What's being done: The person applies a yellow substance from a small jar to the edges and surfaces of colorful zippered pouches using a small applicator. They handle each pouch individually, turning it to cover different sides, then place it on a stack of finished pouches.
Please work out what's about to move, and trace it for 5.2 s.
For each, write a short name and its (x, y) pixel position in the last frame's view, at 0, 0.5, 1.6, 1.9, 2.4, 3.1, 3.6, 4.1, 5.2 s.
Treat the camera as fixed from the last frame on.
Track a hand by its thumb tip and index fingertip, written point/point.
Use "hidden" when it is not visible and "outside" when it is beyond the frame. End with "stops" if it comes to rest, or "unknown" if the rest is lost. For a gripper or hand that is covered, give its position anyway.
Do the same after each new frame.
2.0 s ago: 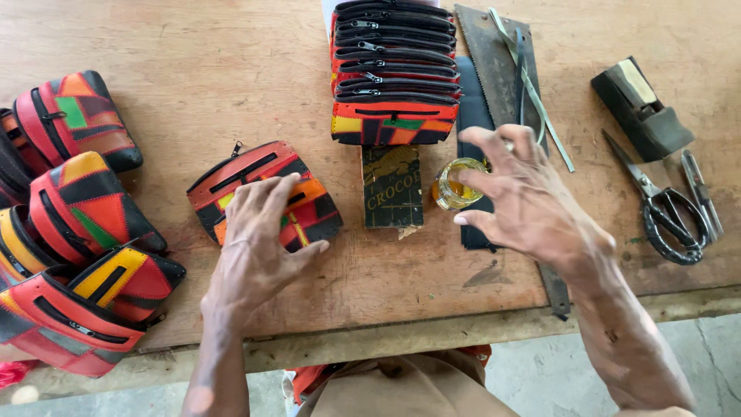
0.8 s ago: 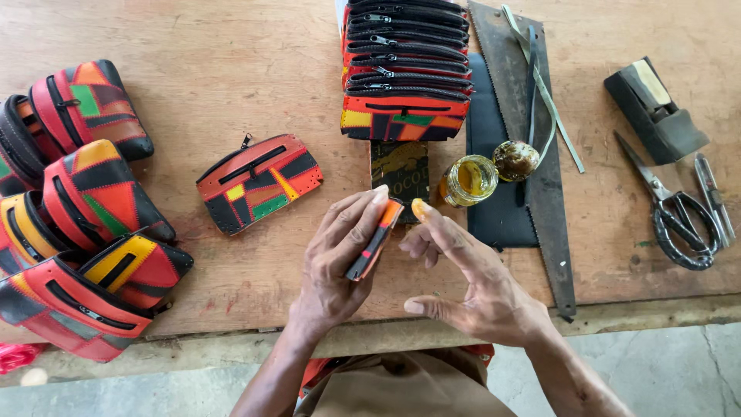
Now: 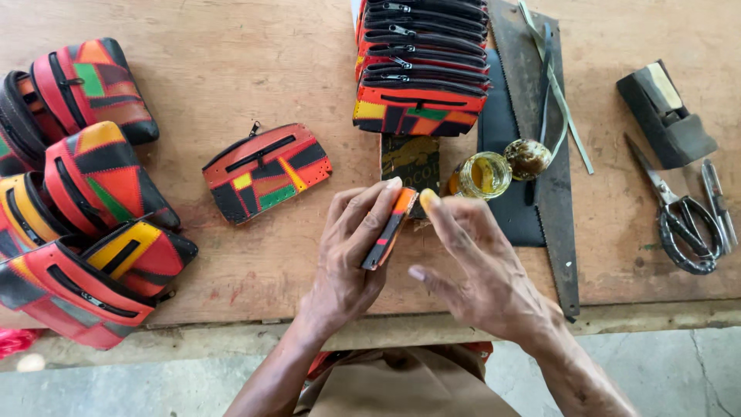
flat patchwork leather zippered pouch: (389, 228) (388, 224) (384, 225) (384, 225) (383, 221) (377, 215) (381, 224) (362, 224) (343, 211)
left hand: (385, 235)/(394, 184) (383, 232)/(392, 180) (375, 231)/(396, 182) (381, 224)/(396, 179) (373, 235)/(386, 175) (372, 222)/(379, 169) (381, 227)/(385, 172) (382, 243)/(396, 188) (367, 226)/(389, 176)
right hand: (411, 288)/(410, 232) (424, 258)/(413, 223) (510, 234)/(515, 195) (522, 248)/(563, 189) (405, 282)/(389, 234) (418, 271)/(390, 252) (420, 259)/(401, 223) (437, 243)/(427, 201) (434, 254)/(410, 232)

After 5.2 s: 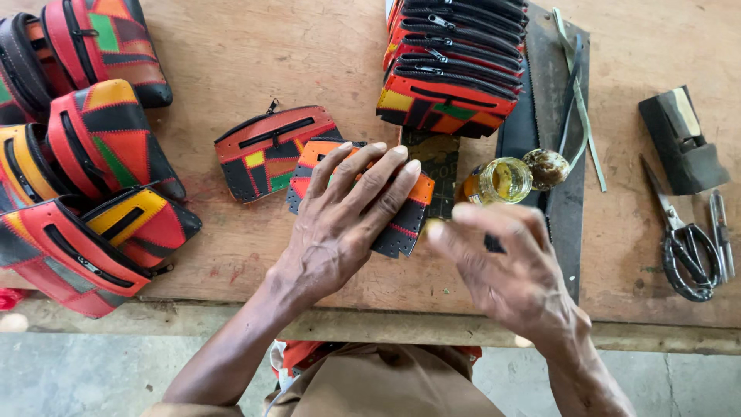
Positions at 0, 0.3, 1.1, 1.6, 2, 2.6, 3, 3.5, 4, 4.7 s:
flat patchwork leather zippered pouch: (361, 197) (359, 196) (354, 192) (351, 182) (364, 230) (354, 252) (356, 258) (358, 256) (352, 243) (347, 232)
left hand: (383, 215)/(414, 165) (380, 213)/(410, 162) (375, 210)/(402, 156) (358, 186)/(347, 167) (383, 225)/(376, 208) (399, 271)/(403, 251) (400, 277)/(397, 258) (401, 273)/(398, 255) (397, 257)/(402, 240) (390, 242)/(391, 224)
right hand: (447, 251)/(431, 225) (450, 243)/(430, 215) (431, 273)/(414, 255) (507, 236)/(515, 191) (514, 232)/(521, 193) (456, 311)/(456, 228) (446, 310)/(436, 231) (450, 305)/(437, 228) (444, 290)/(429, 258) (439, 293)/(418, 254)

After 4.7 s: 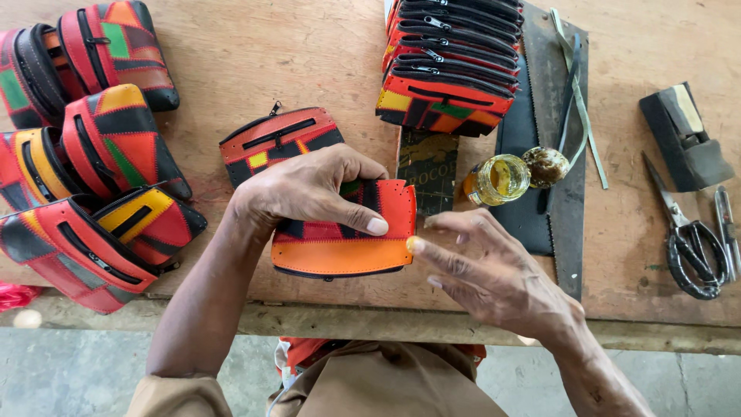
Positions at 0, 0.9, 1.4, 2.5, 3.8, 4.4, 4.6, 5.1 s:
flat patchwork leather zippered pouch: (344, 227) (392, 230) (390, 246) (399, 245) (395, 238) (396, 236) (395, 240) (390, 236)
left hand: (385, 236)/(388, 219) (369, 208)/(405, 220) (378, 242)/(379, 214) (392, 249)/(412, 220) (388, 237)/(406, 218) (391, 234)/(408, 216) (391, 238)/(409, 218) (383, 235)/(404, 214)
right hand: (435, 287)/(414, 247) (430, 238)/(469, 159) (510, 233)/(523, 183) (480, 296)/(513, 194) (447, 269)/(439, 228) (442, 258)/(447, 214) (431, 252)/(449, 196) (427, 266)/(442, 202)

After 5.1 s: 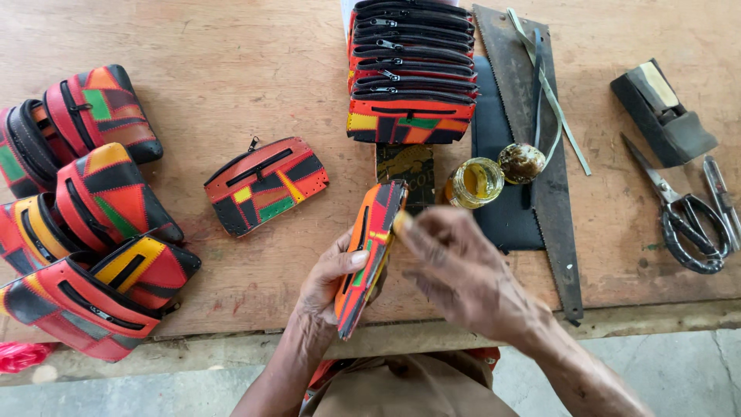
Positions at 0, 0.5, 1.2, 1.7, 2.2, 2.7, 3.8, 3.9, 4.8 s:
flat patchwork leather zippered pouch: (370, 256) (366, 243) (371, 229) (370, 221) (372, 219) (367, 215) (374, 221) (376, 223) (374, 246)
left hand: (361, 256)/(383, 233) (358, 243)/(372, 216) (359, 255)/(365, 222) (365, 250)/(364, 214) (364, 249)/(365, 212) (363, 242)/(364, 205) (365, 251)/(372, 207) (369, 252)/(374, 208) (365, 257)/(376, 219)
right hand: (405, 282)/(399, 221) (393, 310)/(376, 251) (477, 231)/(483, 186) (508, 212)/(534, 167) (405, 334)/(387, 244) (403, 290)/(387, 244) (404, 281)/(382, 250) (400, 292)/(370, 270) (448, 246)/(444, 196)

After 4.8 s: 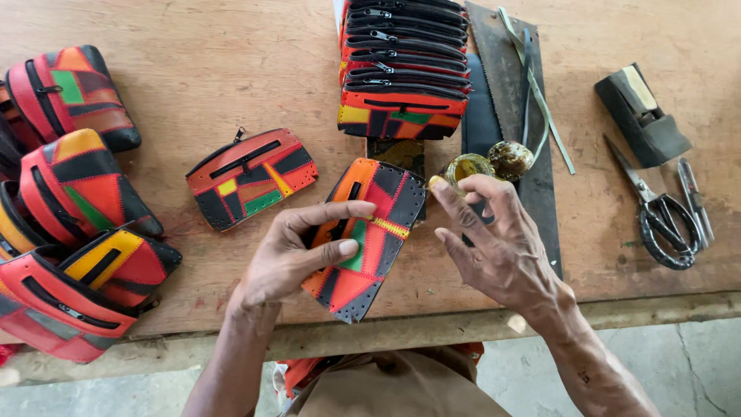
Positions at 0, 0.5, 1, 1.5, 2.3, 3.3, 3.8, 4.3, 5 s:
flat patchwork leather zippered pouch: (365, 237) (361, 237) (363, 233) (362, 224) (352, 214) (302, 220) (341, 255) (355, 274) (356, 275)
left hand: (355, 249)/(366, 210) (354, 252)/(366, 208) (357, 248)/(369, 204) (356, 240)/(366, 197) (350, 228)/(356, 183) (311, 227)/(300, 211) (340, 294)/(334, 263) (346, 317)/(345, 285) (347, 312)/(344, 286)
right hand: (439, 237)/(438, 186) (436, 245)/(430, 203) (434, 257)/(425, 201) (429, 287)/(395, 252) (412, 285)/(389, 249) (480, 237)/(482, 189) (490, 225)/(497, 184) (477, 307)/(492, 225) (452, 342)/(421, 271)

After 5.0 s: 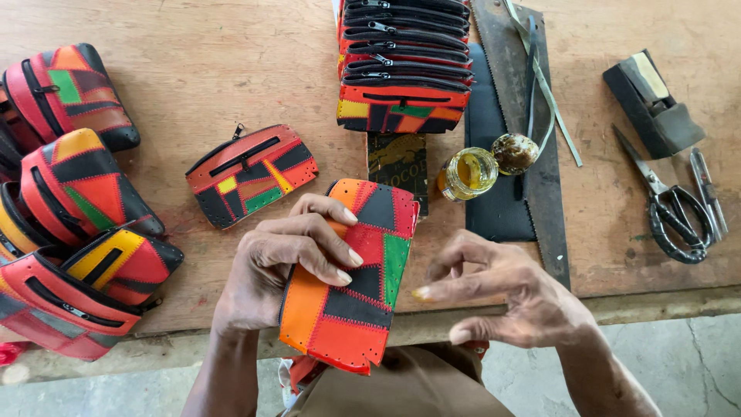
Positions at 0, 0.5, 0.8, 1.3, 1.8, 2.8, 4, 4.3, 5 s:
flat patchwork leather zippered pouch: (350, 273) (347, 265) (343, 257) (335, 237) (333, 225) (281, 200) (330, 195) (337, 198) (336, 190)
left hand: (341, 311)/(337, 285) (336, 308)/(352, 275) (335, 302)/(347, 266) (332, 276)/(340, 245) (335, 266)/(339, 232) (256, 213)/(283, 177) (327, 216)/(328, 185) (335, 217)/(337, 187) (333, 209)/(332, 192)
right hand: (450, 339)/(417, 268) (422, 316)/(408, 219) (429, 363)/(394, 289) (418, 307)/(394, 261) (419, 293)/(390, 256) (483, 239)/(488, 189) (437, 285)/(450, 198) (400, 294)/(403, 189) (402, 260)/(374, 226)

